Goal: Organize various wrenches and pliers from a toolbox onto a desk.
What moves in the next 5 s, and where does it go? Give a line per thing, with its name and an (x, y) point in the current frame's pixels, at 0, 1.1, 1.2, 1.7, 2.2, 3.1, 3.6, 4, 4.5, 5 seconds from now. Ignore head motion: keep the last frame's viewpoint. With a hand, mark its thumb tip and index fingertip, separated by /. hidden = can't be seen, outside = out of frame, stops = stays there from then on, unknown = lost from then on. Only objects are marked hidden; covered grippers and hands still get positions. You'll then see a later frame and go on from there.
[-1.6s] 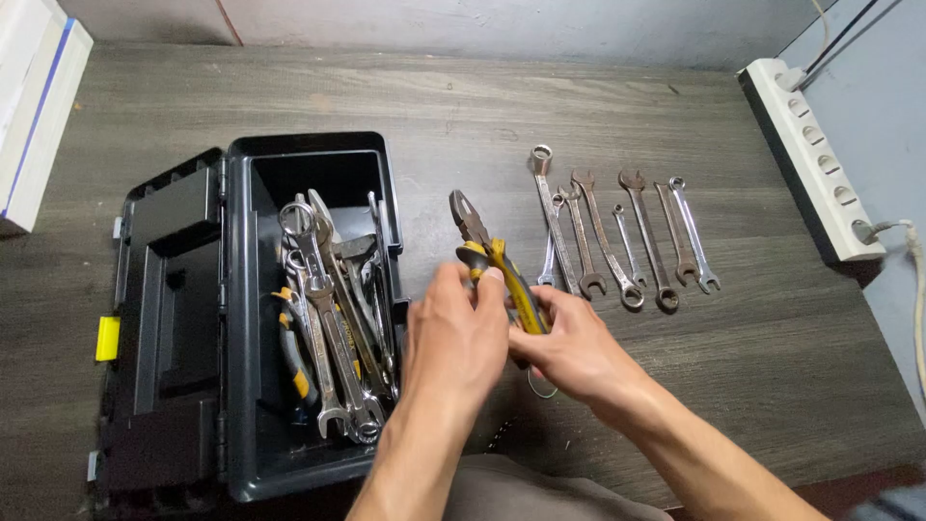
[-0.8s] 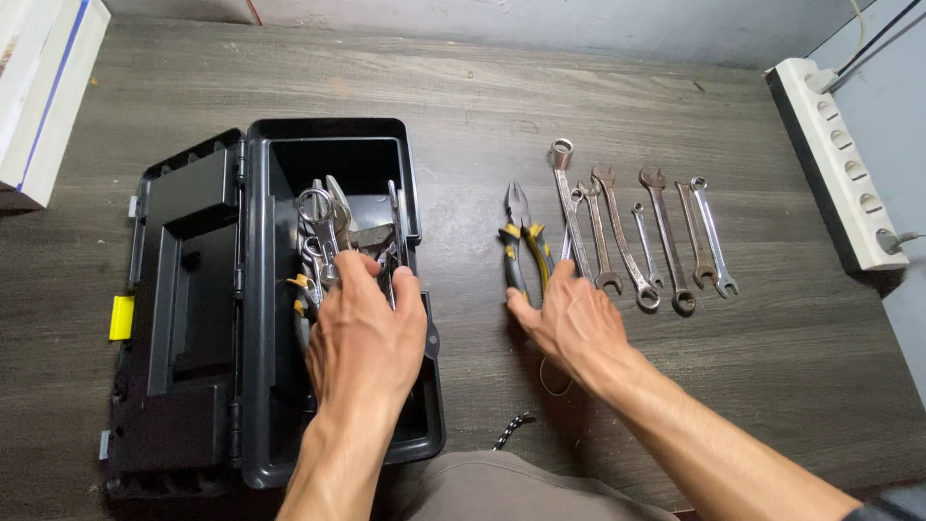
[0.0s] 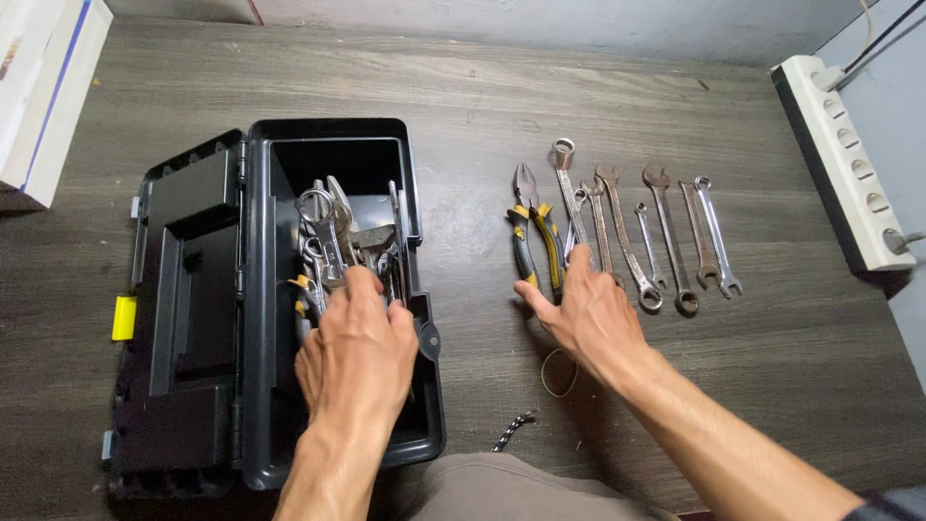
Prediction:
shiny medium combination wrench: hidden hidden hidden hidden (489, 271) (516, 284) (507, 284) (502, 272) (506, 258) (506, 251)
left hand: (390, 304)/(372, 298) (357, 316)/(330, 316) (362, 317)/(313, 310) (348, 316)/(349, 368) (492, 246)/(478, 306) (465, 274)/(465, 301) (458, 272)/(463, 301) (374, 271)/(372, 287) (400, 316)/(388, 347) (396, 304)/(406, 353)
right hand: (519, 287)/(573, 278) (552, 340)/(571, 296) (553, 337)/(572, 293) (554, 337)/(572, 291) (551, 302)/(515, 343) (548, 301)/(526, 304) (536, 319)/(522, 317) (524, 325)/(518, 317) (518, 312)/(516, 311) (518, 304)/(527, 324)

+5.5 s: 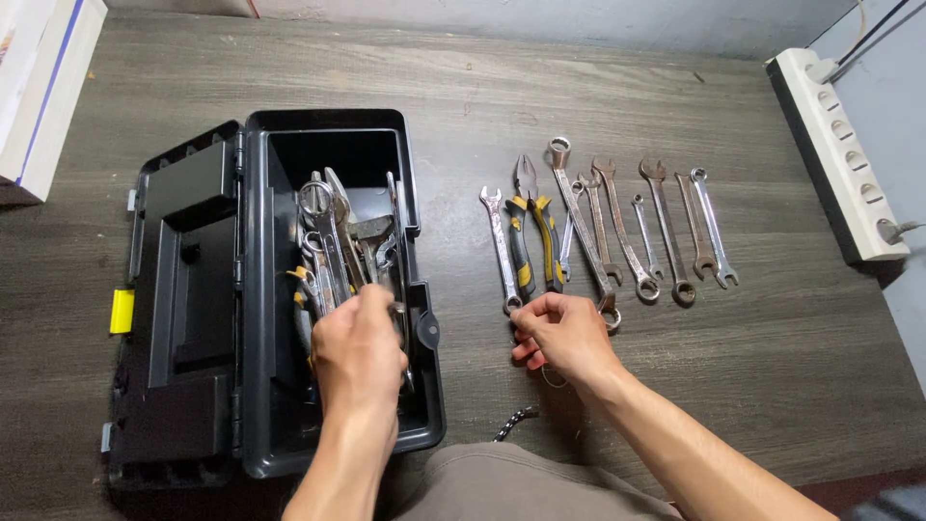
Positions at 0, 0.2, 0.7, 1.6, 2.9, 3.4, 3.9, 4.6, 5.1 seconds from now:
short double open-end wrench: (388, 297) (370, 294) (381, 292) (491, 283) (471, 271) (480, 255) (475, 260) stops
left hand: (376, 292)/(390, 337) (363, 287)/(365, 322) (378, 280)/(381, 320) (490, 281)/(504, 320) (442, 295)/(419, 276) (443, 295)/(420, 277) (445, 299)/(421, 279) (397, 334)/(378, 347) (381, 343)/(339, 325)
right hand: (515, 312)/(517, 323) (515, 313)/(518, 326) (518, 311)/(519, 324) (518, 283)/(487, 299) (493, 312)/(488, 292) (495, 294)/(489, 302) (496, 304)/(498, 297) (484, 339)/(479, 310) (482, 357)/(475, 325)

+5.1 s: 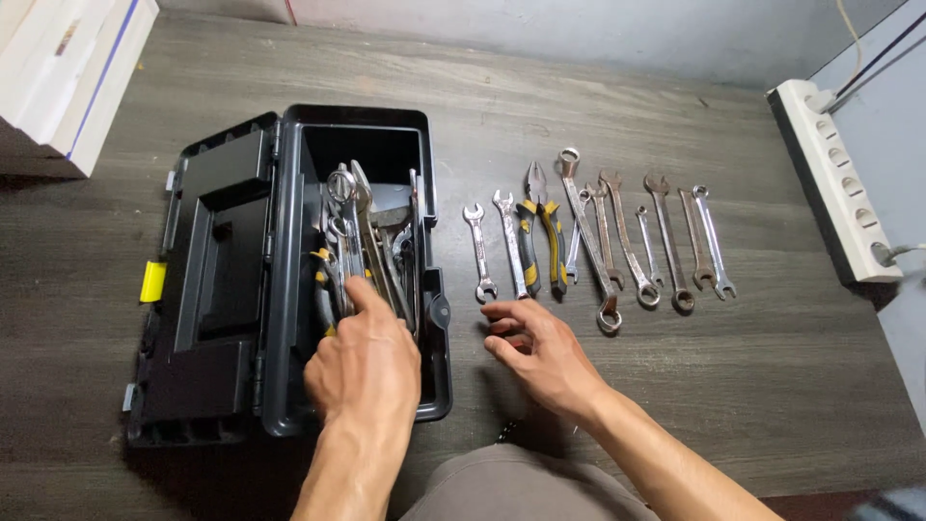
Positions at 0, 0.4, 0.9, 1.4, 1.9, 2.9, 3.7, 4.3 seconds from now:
long combination wrench: (353, 262) (355, 285) (354, 292) (478, 262) (663, 296) (741, 390) stops
left hand: (395, 319)/(357, 301) (375, 330)/(365, 349) (375, 324)/(365, 346) (485, 293)/(481, 322) (506, 303)/(493, 313) (508, 308)/(496, 320) (440, 253)/(439, 270) (390, 305)/(357, 296)
right hand: (490, 340)/(484, 311) (487, 352)/(483, 322) (488, 348)/(482, 320) (501, 281)/(481, 305) (669, 319)/(650, 318) (758, 417)/(752, 411) (748, 419)/(751, 411) (740, 412)/(753, 399)

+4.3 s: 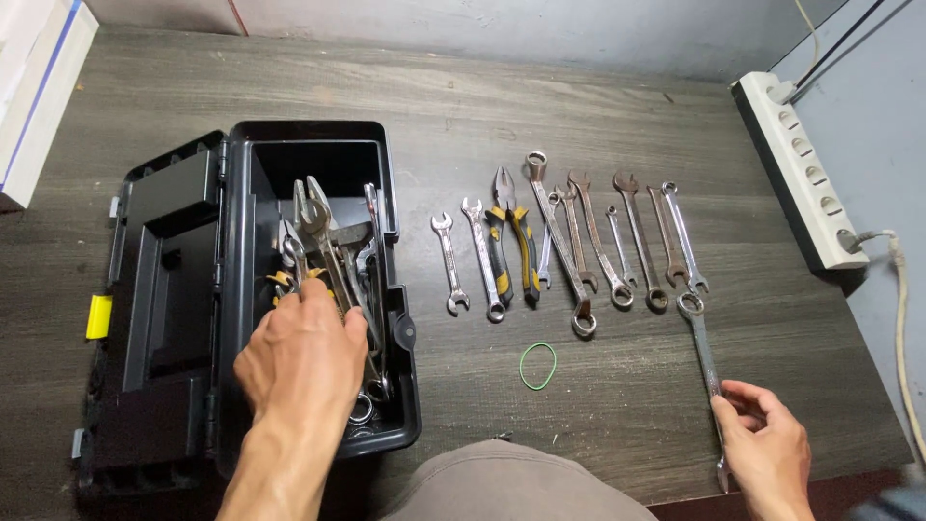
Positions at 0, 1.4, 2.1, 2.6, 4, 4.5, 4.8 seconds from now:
long combination wrench: (710, 384) (708, 348) stops
small dull combination wrench: (313, 342) (313, 342) hidden hidden (669, 382) (670, 383) (672, 370)
left hand: (352, 315)/(316, 307) (362, 316)/(306, 295) (309, 325)/(278, 288) (312, 307)/(273, 293) (357, 245)/(345, 242) (338, 300)/(284, 276) (341, 306)/(317, 329)
right hand: (716, 403)/(729, 389) (566, 374)/(567, 331) (563, 376)/(564, 333) (563, 376)/(564, 333) (663, 372)/(671, 362) (669, 372)/(679, 354) (678, 378)/(682, 353)

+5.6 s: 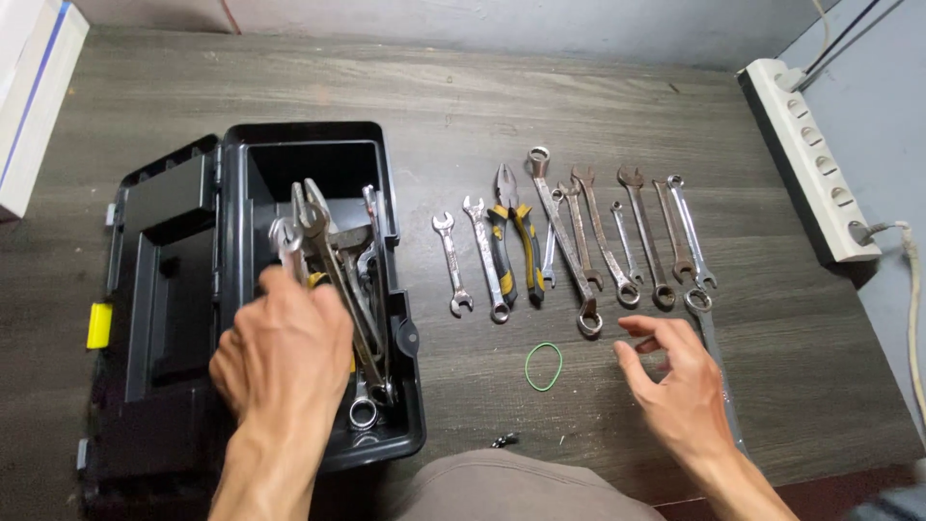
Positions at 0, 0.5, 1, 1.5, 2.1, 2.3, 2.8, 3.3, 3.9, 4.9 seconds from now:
medium steel combination wrench: (297, 272) (546, 308) (651, 373) (650, 400) (650, 392) (649, 395) (650, 402) (647, 399) (639, 382) (604, 399)
left hand: (301, 296)/(304, 317) (540, 287)/(536, 297) (457, 270)/(465, 268) (370, 277)/(370, 286) (372, 347)/(333, 320) (375, 343)/(345, 343) (377, 351)/(348, 348) (379, 356)/(347, 346) (375, 346)/(347, 340) (370, 357)/(352, 335)
right hand: (619, 347)/(624, 321) (574, 328)/(546, 313) (645, 364)/(640, 372) (653, 394)/(655, 381) (653, 391)/(668, 369) (651, 393)/(666, 370) (650, 390)/(665, 368) (650, 390)/(666, 369) (641, 395)/(658, 364) (650, 395)/(654, 359)

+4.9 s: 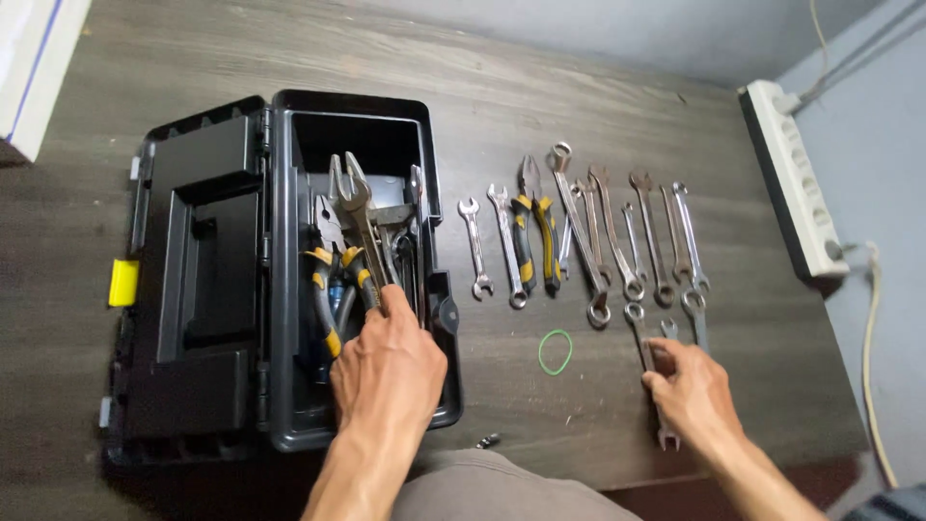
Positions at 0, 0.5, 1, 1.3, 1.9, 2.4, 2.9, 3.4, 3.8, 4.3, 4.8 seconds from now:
medium steel combination wrench: (648, 368) (681, 391) (676, 371) (679, 368) (696, 305) stops
large shiny combination wrench: (421, 253) (421, 253) (421, 253) (422, 262) (474, 184) (589, 262) (518, 230) (461, 246) (463, 246) (502, 233) (502, 233)
left hand: (408, 326)/(386, 305) (413, 325)/(389, 314) (410, 288)/(408, 312) (424, 287)/(416, 321) (454, 226)/(474, 240) (585, 305)/(564, 267) (522, 291)/(544, 313) (497, 305)/(499, 303) (489, 295)/(475, 308) (477, 261)/(477, 278) (418, 322)/(384, 353)
right hand: (648, 375)/(652, 343) (643, 387)/(656, 355) (643, 363)/(651, 329) (641, 362)/(649, 330) (646, 355)/(664, 325) (595, 279)/(564, 290) (532, 275)/(512, 298) (538, 298)/(505, 303) (603, 325)/(577, 324) (598, 341)/(576, 334) (600, 341)/(577, 334)

